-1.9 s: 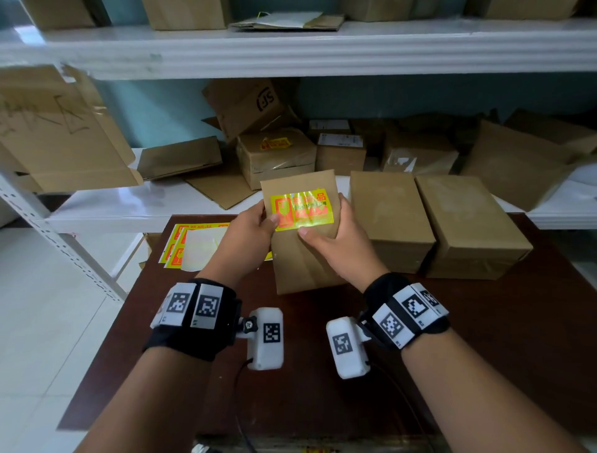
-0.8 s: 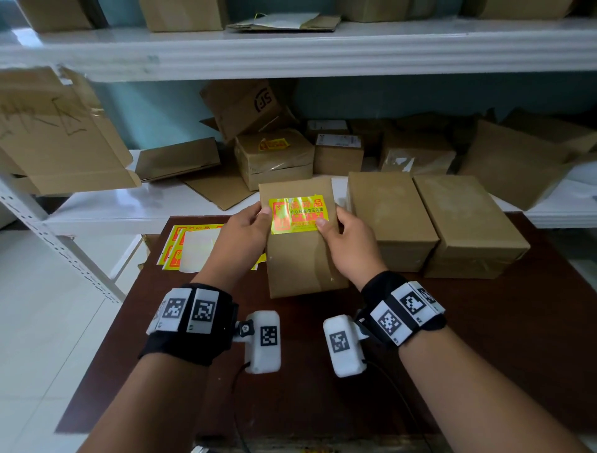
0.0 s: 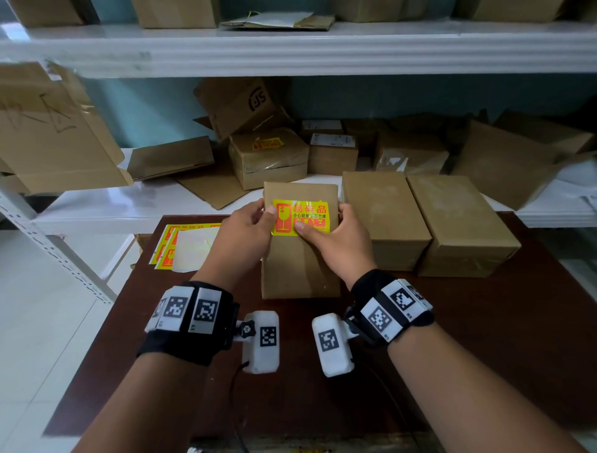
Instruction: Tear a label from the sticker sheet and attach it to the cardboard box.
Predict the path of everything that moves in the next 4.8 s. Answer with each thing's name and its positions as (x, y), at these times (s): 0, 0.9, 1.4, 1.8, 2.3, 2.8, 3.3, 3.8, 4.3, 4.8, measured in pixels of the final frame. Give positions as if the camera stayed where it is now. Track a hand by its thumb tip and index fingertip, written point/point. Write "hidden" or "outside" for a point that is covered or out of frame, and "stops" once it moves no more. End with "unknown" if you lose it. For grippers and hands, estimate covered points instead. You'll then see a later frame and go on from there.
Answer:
left hand: (273, 202)/(279, 202) (275, 208)/(271, 210) (290, 217)/(276, 206) (287, 217)/(274, 208) (291, 203)/(266, 214) (261, 196)/(270, 222) (268, 207)/(278, 211) (279, 231)/(287, 211) (299, 223)/(290, 204) (282, 231)/(286, 212)
right hand: (295, 221)/(322, 207) (327, 204)/(324, 203) (314, 207)/(331, 213) (337, 203)/(333, 204) (311, 215)/(319, 207) (317, 213)/(326, 207) (319, 213)/(331, 205) (322, 216)/(330, 207) (311, 218)/(322, 205) (310, 223)/(328, 197)

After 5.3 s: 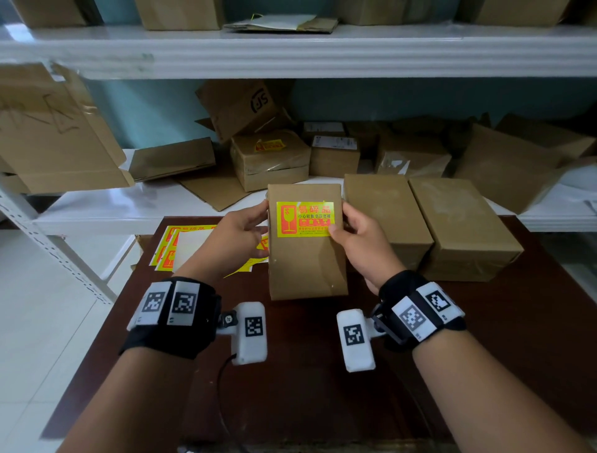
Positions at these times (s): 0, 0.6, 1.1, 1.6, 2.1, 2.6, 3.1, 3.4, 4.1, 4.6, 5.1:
small cardboard box with yellow label: (307, 241) (316, 230) (308, 224) (316, 222) (326, 224) (325, 224) (297, 228) (294, 232) (308, 233) (309, 239) (309, 241)
left hand: (257, 238)/(279, 199) (307, 243)/(287, 178) (290, 236)/(269, 174) (304, 243)/(281, 169) (314, 248)/(294, 171) (312, 244)/(290, 170) (297, 201)/(267, 190) (281, 190)/(263, 194) (283, 204)/(283, 194) (279, 235)/(289, 199) (282, 204)/(280, 206)
right hand: (329, 224)/(328, 197) (300, 216)/(357, 187) (339, 216)/(346, 188) (310, 188)/(350, 174) (328, 190)/(371, 179) (358, 186)/(370, 179) (325, 192)/(333, 186) (323, 196)/(333, 188) (335, 203)/(351, 186) (335, 228)/(345, 190) (330, 218)/(347, 183)

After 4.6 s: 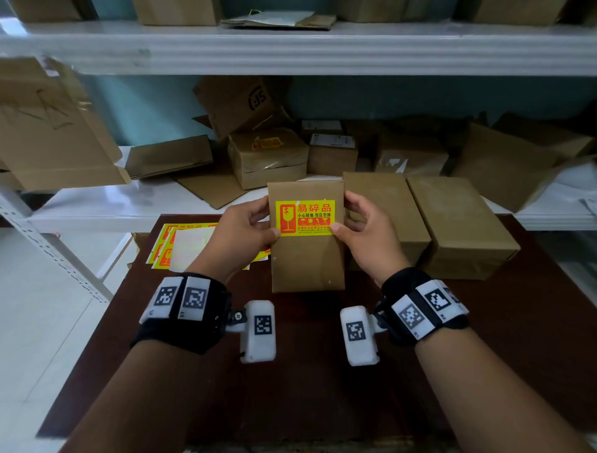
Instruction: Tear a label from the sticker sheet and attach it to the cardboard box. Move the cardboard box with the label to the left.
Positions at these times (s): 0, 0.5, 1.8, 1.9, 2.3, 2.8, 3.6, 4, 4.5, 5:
small cardboard box with yellow label: (307, 236) (308, 238) (307, 237) (308, 237) (308, 237) (312, 226) (312, 217) (318, 221) (324, 212) (324, 212)
left hand: (277, 232)/(287, 197) (281, 202)/(278, 204) (278, 240)/(282, 199) (277, 242)/(282, 198) (280, 229)/(287, 200) (291, 241)/(263, 191) (297, 246)/(305, 210) (306, 237)/(307, 209) (310, 245)/(314, 214) (359, 239)/(368, 224)
right hand: (333, 225)/(344, 188) (328, 216)/(346, 181) (334, 235)/(347, 178) (334, 235)/(347, 178) (331, 229)/(344, 182) (330, 233)/(344, 191) (329, 216)/(340, 194) (356, 213)/(365, 196) (384, 223)/(402, 204) (406, 231)/(425, 198)

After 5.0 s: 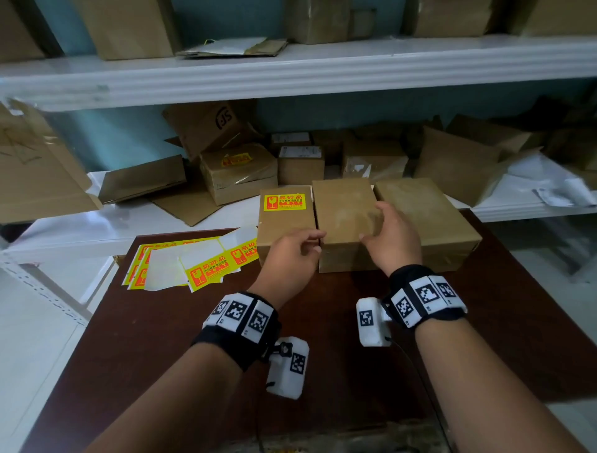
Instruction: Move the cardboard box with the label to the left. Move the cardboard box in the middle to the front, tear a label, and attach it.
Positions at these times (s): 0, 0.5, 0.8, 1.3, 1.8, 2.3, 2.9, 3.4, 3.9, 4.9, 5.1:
plain brown cardboard box: (349, 223) (357, 225) (363, 204) (305, 247) (271, 351) (276, 344) (269, 323) stops
yellow fragile-label sticker sheet: (222, 259) (222, 259) (222, 259) (222, 259) (222, 259) (222, 259) (222, 259) (219, 253) (238, 205) (286, 235) (286, 231)
left hand: (317, 245)/(325, 230) (323, 237)/(327, 219) (310, 219)/(322, 204) (257, 239)/(266, 228) (242, 323)/(250, 326) (245, 321)/(246, 315) (207, 264)/(187, 254) (215, 269)/(197, 246) (217, 232)/(208, 203) (241, 246)/(248, 240) (241, 245)/(246, 242)
right hand: (362, 234)/(377, 201) (374, 233)/(378, 227) (380, 219)/(389, 206) (344, 264)/(356, 231) (307, 350)/(328, 306) (311, 353)/(333, 303) (331, 243)/(326, 239) (339, 226)/(330, 221) (311, 218)/(324, 201) (329, 226)/(323, 222) (332, 222)/(331, 214)

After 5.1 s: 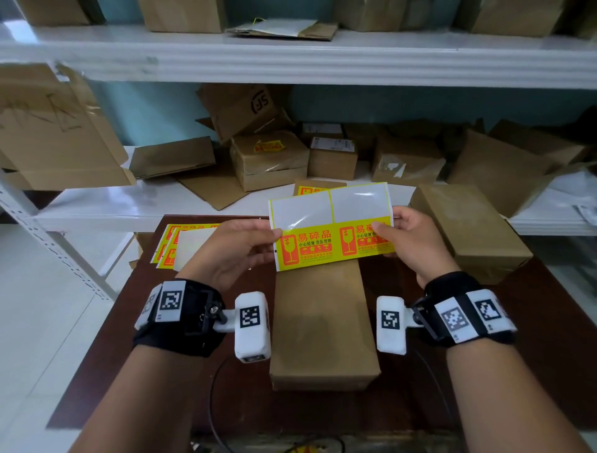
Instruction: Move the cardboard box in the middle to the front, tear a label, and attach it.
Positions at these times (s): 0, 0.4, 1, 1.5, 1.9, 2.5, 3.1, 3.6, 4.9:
yellow fragile-label sticker sheet: (331, 226) (313, 222) (317, 218) (318, 220) (318, 220) (318, 221) (317, 220) (327, 213) (326, 209)
left hand: (281, 235)/(285, 233) (286, 228)/(285, 224) (305, 231)/(307, 225) (307, 231)/(307, 223) (308, 232)/(308, 226) (309, 233)/(310, 231) (307, 234)/(307, 231) (317, 243)/(314, 235) (306, 233)/(311, 239)
right hand: (374, 221)/(373, 213) (357, 208)/(354, 203) (312, 232)/(313, 227) (308, 234)/(318, 236) (310, 236)/(318, 237) (313, 235)/(316, 238) (313, 232)/(316, 238) (316, 234)/(318, 242) (320, 223)/(315, 234)

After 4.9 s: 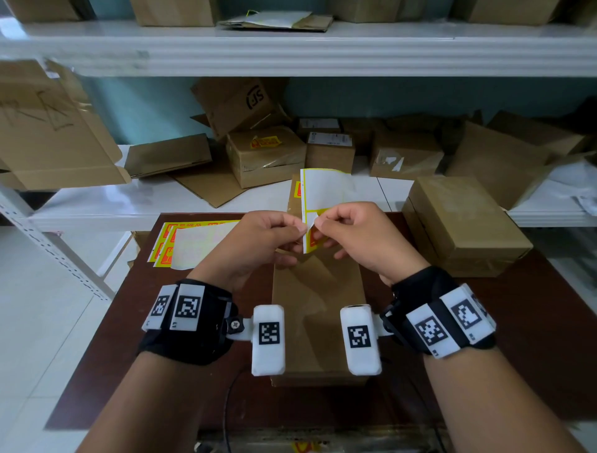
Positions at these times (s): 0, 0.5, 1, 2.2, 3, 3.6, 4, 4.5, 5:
right hand: (318, 217)/(313, 229) (302, 225)/(310, 236) (310, 226)/(314, 236) (315, 224)/(317, 231) (319, 228)/(317, 231) stops

